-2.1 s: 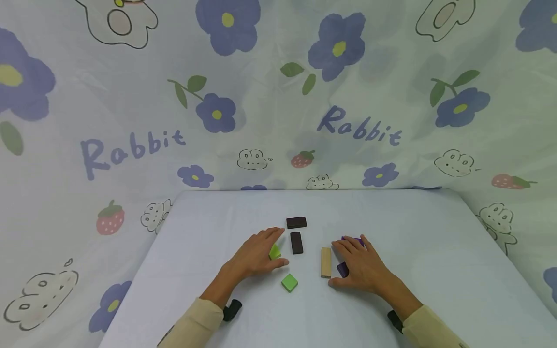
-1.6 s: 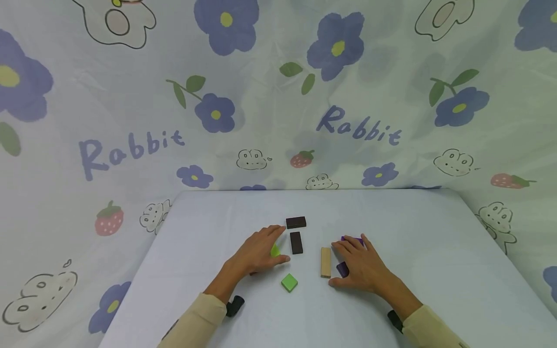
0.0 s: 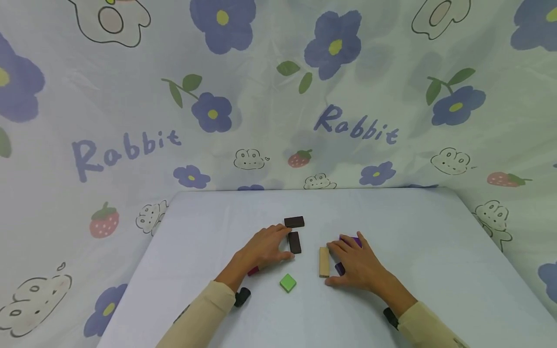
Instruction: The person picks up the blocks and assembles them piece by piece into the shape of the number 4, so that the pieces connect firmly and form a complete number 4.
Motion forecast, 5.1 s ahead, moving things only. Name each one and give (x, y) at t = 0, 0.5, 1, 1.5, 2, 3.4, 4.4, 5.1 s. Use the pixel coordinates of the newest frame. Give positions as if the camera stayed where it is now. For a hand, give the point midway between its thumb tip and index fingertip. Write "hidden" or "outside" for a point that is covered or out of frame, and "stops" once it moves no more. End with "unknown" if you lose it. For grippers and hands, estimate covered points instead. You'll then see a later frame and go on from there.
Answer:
dark brown rectangular block: (294, 243) (295, 242) (295, 243) (301, 243) (305, 247) (308, 254) stops
long natural wood block: (324, 262) (324, 262) (324, 264) (322, 269) (319, 275) (314, 283) stops
left hand: (283, 245) (285, 245) (286, 243) (291, 244) (296, 247) (299, 255) stops
right hand: (318, 265) (318, 266) (317, 268) (315, 273) (311, 279) (306, 288) stops

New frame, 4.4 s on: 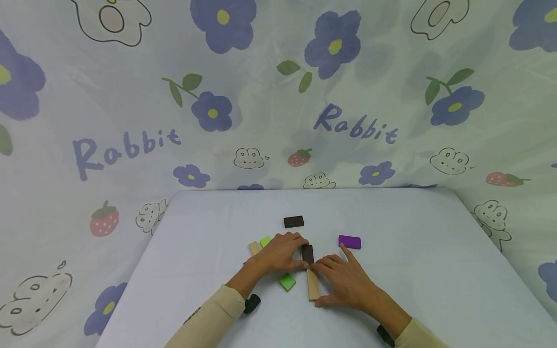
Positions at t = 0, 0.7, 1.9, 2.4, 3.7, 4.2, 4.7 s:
left hand: (299, 256) (299, 256) (299, 259) (299, 261) (300, 277) (299, 278) unknown
right hand: (303, 287) (302, 289) (303, 289) (301, 291) (330, 266) (333, 270) (334, 272)

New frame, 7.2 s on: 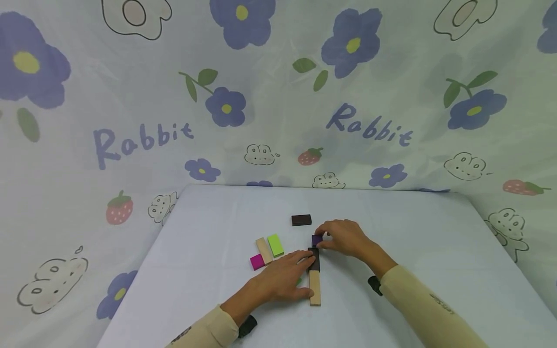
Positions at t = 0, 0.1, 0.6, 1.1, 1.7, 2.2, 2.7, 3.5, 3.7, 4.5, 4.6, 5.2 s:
right hand: (308, 243) (307, 243) (305, 243) (304, 243) (304, 244) (304, 245) (305, 244) (322, 243) (324, 242) (336, 242) (337, 243) (345, 243)

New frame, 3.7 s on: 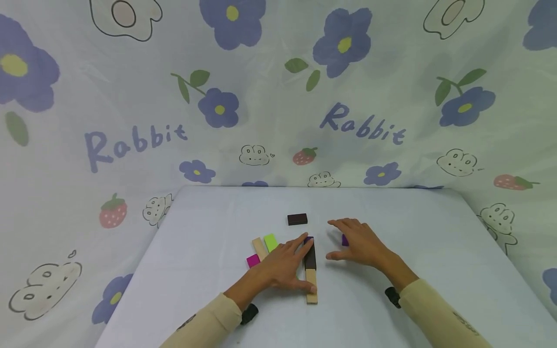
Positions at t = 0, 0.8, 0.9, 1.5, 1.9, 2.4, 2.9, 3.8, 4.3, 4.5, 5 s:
right hand: (319, 241) (331, 241) (333, 242) (340, 242) (347, 242) (349, 242) (349, 240) (345, 241) stops

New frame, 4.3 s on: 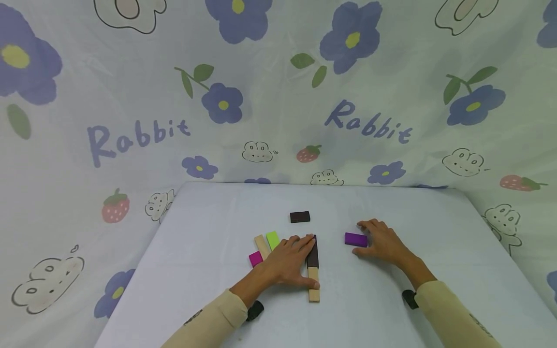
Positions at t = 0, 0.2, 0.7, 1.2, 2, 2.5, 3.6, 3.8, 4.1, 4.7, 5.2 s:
bright purple rectangular block: (356, 240) (356, 240) (356, 237) (355, 237) (345, 237) (337, 238) (327, 239) stops
right hand: (347, 240) (347, 240) (347, 241) (346, 241) (336, 241) (328, 242) (318, 243) stops

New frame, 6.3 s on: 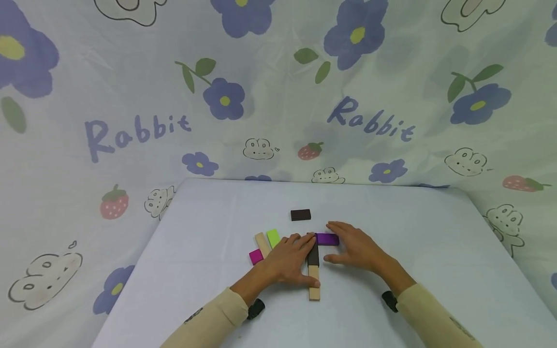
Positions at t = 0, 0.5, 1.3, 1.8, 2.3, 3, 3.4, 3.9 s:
right hand: (317, 244) (312, 257) (305, 265) stops

